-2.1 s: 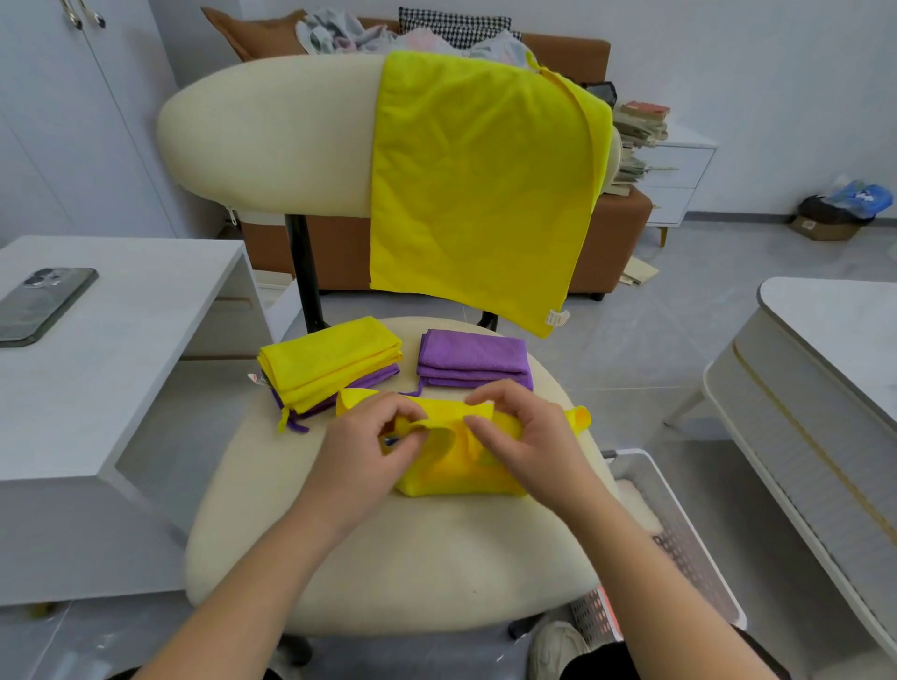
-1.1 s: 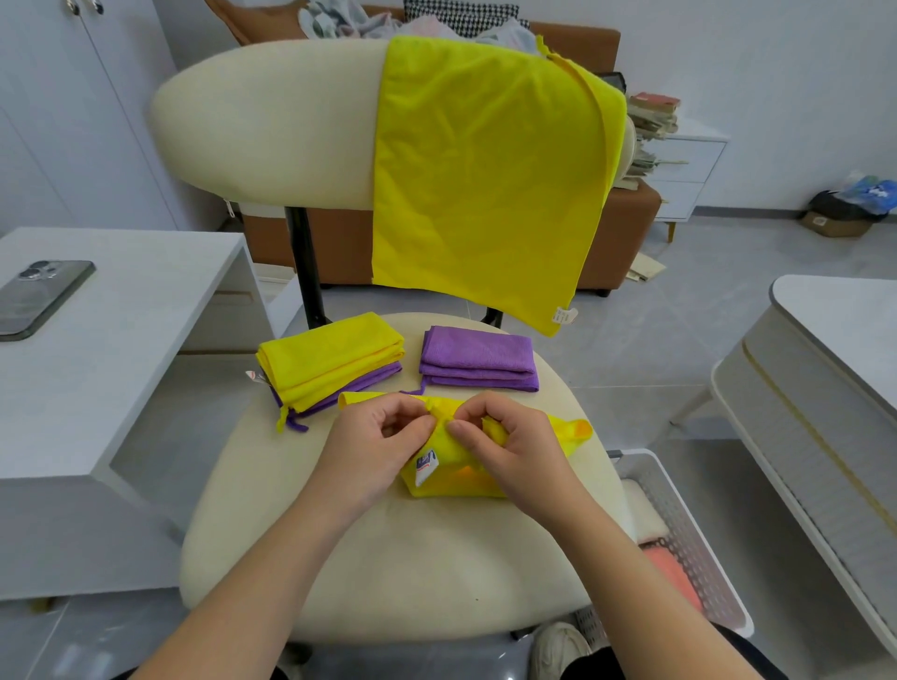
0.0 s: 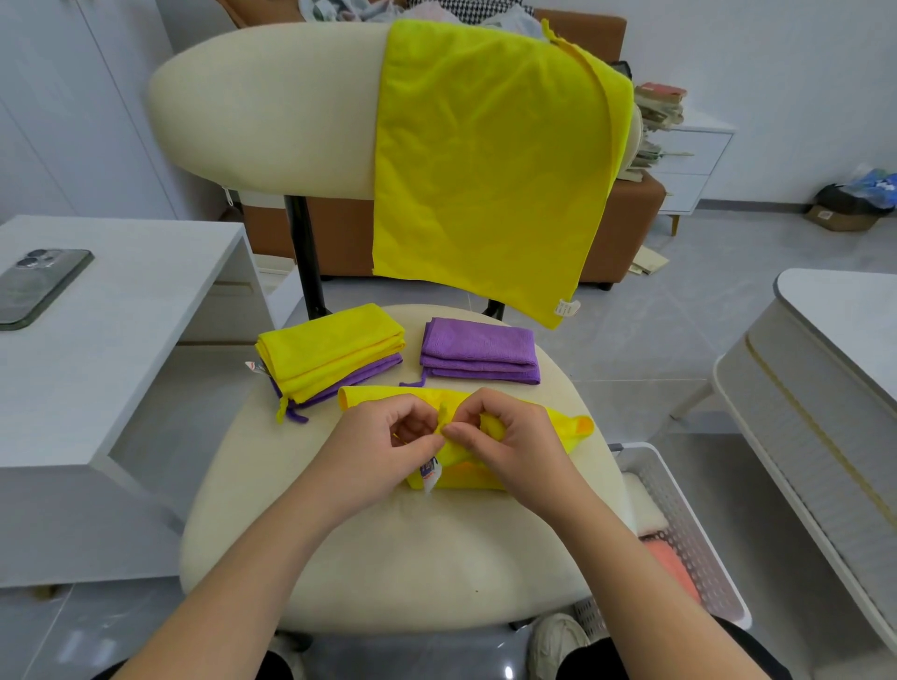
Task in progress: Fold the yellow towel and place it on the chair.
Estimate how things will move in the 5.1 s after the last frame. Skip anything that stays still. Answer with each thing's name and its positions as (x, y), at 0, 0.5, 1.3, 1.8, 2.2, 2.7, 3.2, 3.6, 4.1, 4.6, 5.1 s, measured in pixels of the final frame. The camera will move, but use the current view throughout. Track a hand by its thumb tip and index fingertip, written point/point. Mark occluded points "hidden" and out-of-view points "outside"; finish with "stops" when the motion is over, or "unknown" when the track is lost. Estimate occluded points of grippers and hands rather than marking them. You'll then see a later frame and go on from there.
yellow towel: (454, 446) (467, 439) (483, 391) (472, 402) (467, 426) (474, 374) (459, 444) (461, 488) (458, 490) (425, 485) (470, 487)
left hand: (444, 438)/(446, 430) (378, 389)/(390, 383) (299, 337)/(317, 353) (288, 320)/(301, 339) (291, 330)/(299, 359) (275, 319)/(295, 329) (275, 369)/(300, 369) (326, 387)/(335, 388) (339, 397)/(326, 430) (318, 431)/(323, 438) (431, 401)/(439, 411)
right hand: (442, 426)/(453, 429) (553, 395)/(519, 401) (657, 361)/(648, 366) (656, 344)/(647, 352) (655, 350)/(644, 360) (680, 333)/(661, 345) (641, 387)/(632, 404) (595, 386)/(588, 402) (582, 387)/(595, 362) (484, 428)/(501, 389) (532, 411)/(536, 374)

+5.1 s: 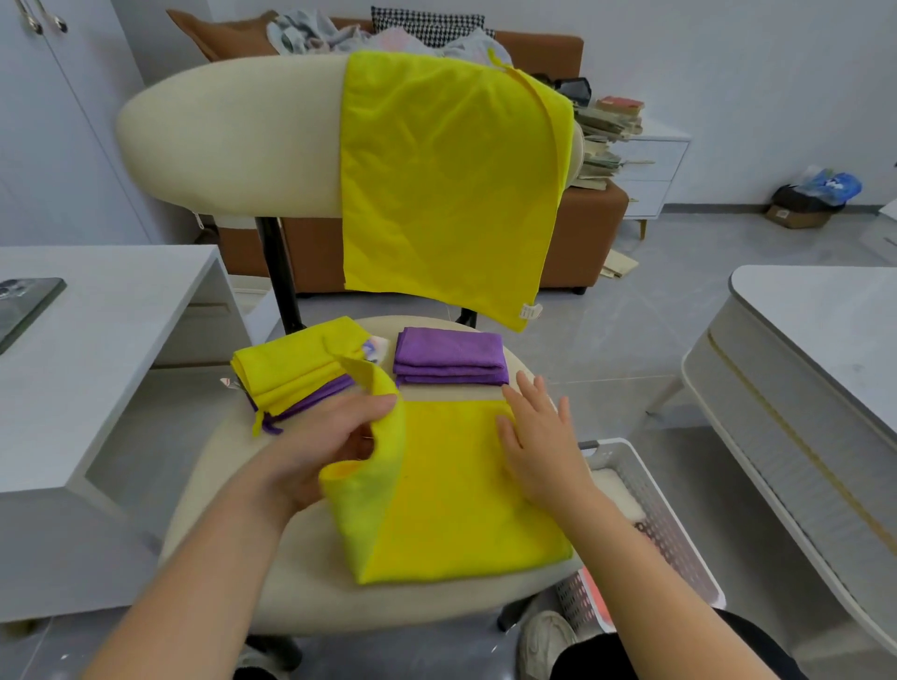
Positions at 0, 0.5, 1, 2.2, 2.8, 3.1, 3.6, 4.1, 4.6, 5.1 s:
yellow towel: (442, 484) (479, 483) (490, 478) (453, 465) (432, 439) (425, 433) (420, 435) (419, 435) (441, 468) (423, 468)
left hand: (399, 403)/(406, 412) (453, 409)/(446, 418) (484, 570)/(476, 484) (468, 593)/(490, 536) (418, 502)/(405, 482) (388, 474)/(388, 474) (353, 491)/(373, 483) (327, 513)/(374, 479) (350, 394)/(346, 370) (428, 456)/(402, 407)
right hand: (500, 409)/(502, 374) (501, 424)/(508, 406) (535, 413)/(535, 402) (559, 479)/(500, 426) (522, 447)/(509, 426) (512, 445)/(508, 445) (498, 459)/(494, 459) (494, 474)/(483, 461) (519, 378)/(514, 395) (419, 460)/(432, 408)

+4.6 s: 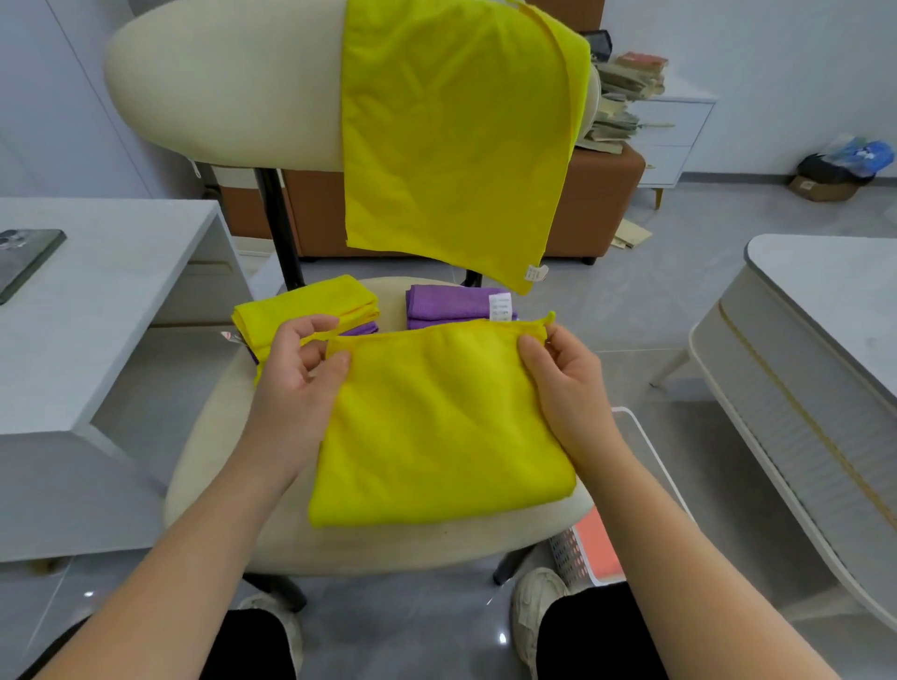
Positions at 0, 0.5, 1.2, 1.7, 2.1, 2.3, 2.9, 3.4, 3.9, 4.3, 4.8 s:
yellow towel: (437, 423) (420, 425) (415, 413) (411, 408) (411, 410) (410, 410) (394, 406) (425, 410) stops
left hand: (347, 348)/(343, 322) (425, 413)/(401, 366) (425, 423)/(402, 371) (425, 421)/(417, 369) (421, 423)/(415, 366) (422, 422)/(412, 366) (388, 420)/(368, 366) (399, 402)/(375, 361) (341, 416)/(349, 428) (358, 439)/(362, 434) (347, 439)/(342, 442)
right hand: (519, 337)/(514, 353) (416, 416)/(432, 368) (526, 413)/(512, 422) (488, 428)/(479, 435) (492, 436)/(484, 452) (502, 442)/(502, 457) (391, 419)/(418, 364) (440, 410)/(455, 368) (397, 397)/(403, 356) stops

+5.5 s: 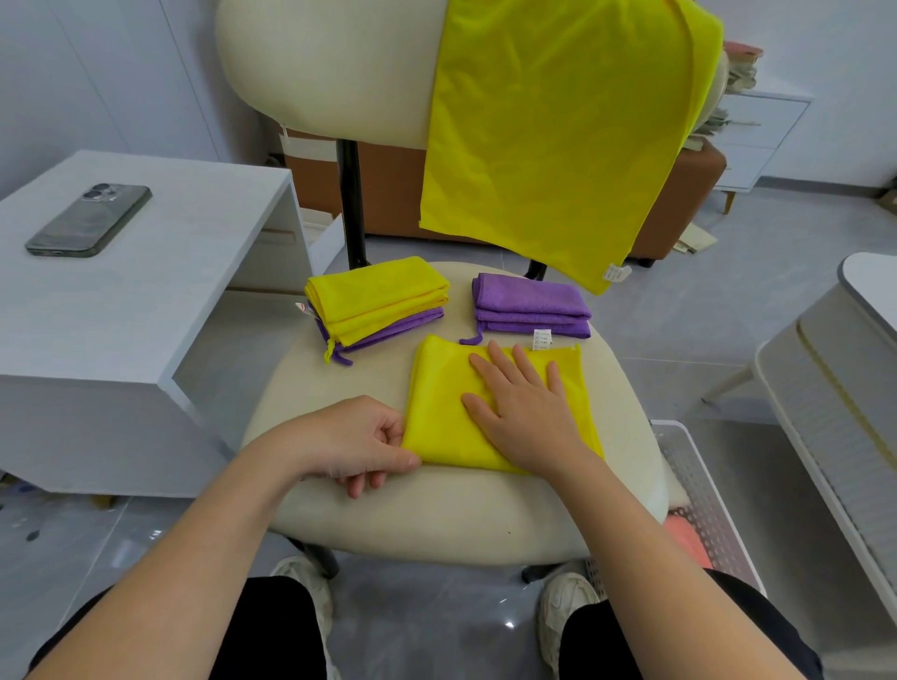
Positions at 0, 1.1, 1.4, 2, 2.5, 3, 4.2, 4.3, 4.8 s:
yellow towel: (491, 407) (496, 405) (480, 395) (543, 392) (559, 405) (542, 433) (543, 428) (546, 426) (508, 387)
left hand: (422, 460)/(394, 458) (449, 383)/(437, 393) (446, 367)/(451, 373) (515, 392)/(536, 354) (544, 393)/(520, 338) (481, 381)/(468, 361) (561, 444)/(554, 404) (559, 457)/(558, 389) (531, 431)/(535, 404)
right hand: (465, 389)/(472, 347) (484, 401)/(493, 357) (490, 374)/(486, 340) (561, 391)/(535, 364) (605, 405)/(572, 378) (581, 400)/(575, 360) (599, 404)/(566, 378) (606, 398)/(573, 373) (592, 432)/(552, 380)

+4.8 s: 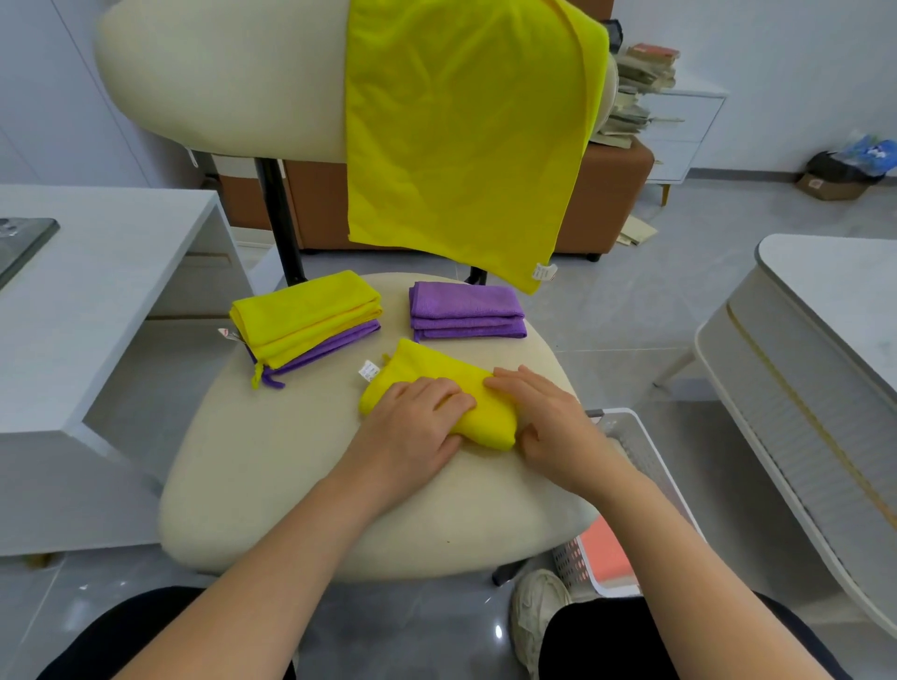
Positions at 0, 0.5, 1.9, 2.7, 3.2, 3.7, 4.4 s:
yellow towel: (442, 394) (461, 412) (444, 454) (438, 385) (456, 372) (430, 357) (463, 328)
left hand: (464, 436)/(469, 408) (431, 353)/(418, 305) (424, 376)/(396, 372) (382, 355)/(392, 354) (397, 364)/(376, 341) (401, 337)/(412, 322) (400, 312)/(394, 303)
right hand: (526, 430)/(487, 382) (491, 348)/(479, 341) (452, 362)/(446, 368) (493, 392)/(487, 370) (507, 343)/(501, 343) (480, 348)/(444, 352) (521, 312)/(515, 323)

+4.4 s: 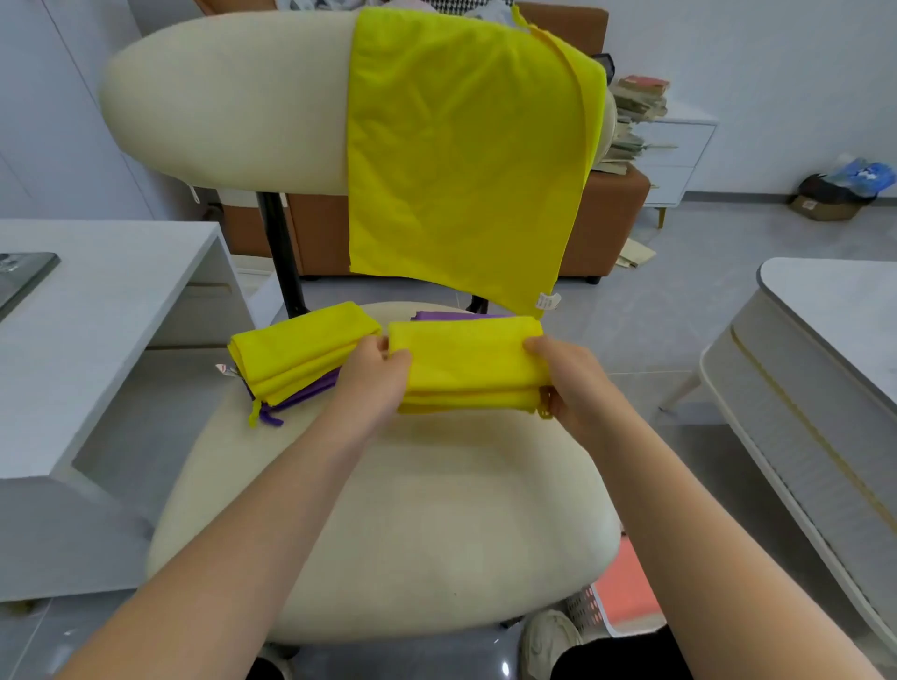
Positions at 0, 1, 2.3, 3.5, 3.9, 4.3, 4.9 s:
yellow towel: (467, 362) (476, 329) stops
yellow towel: (469, 154) (469, 153) (389, 263) (420, 471) (423, 539) (425, 488) (427, 505)
left hand: (402, 346)/(396, 335) (368, 255)/(378, 243) outside (236, 307)/(258, 317) (279, 416)/(275, 447) (308, 391)/(302, 410) (301, 409)/(294, 426)
right hand: (525, 344)/(519, 355) (551, 271)/(546, 277) (714, 98)/(699, 88) (603, 329)/(598, 364) (564, 414)/(571, 436) (536, 398)/(533, 403) (554, 418)/(554, 423)

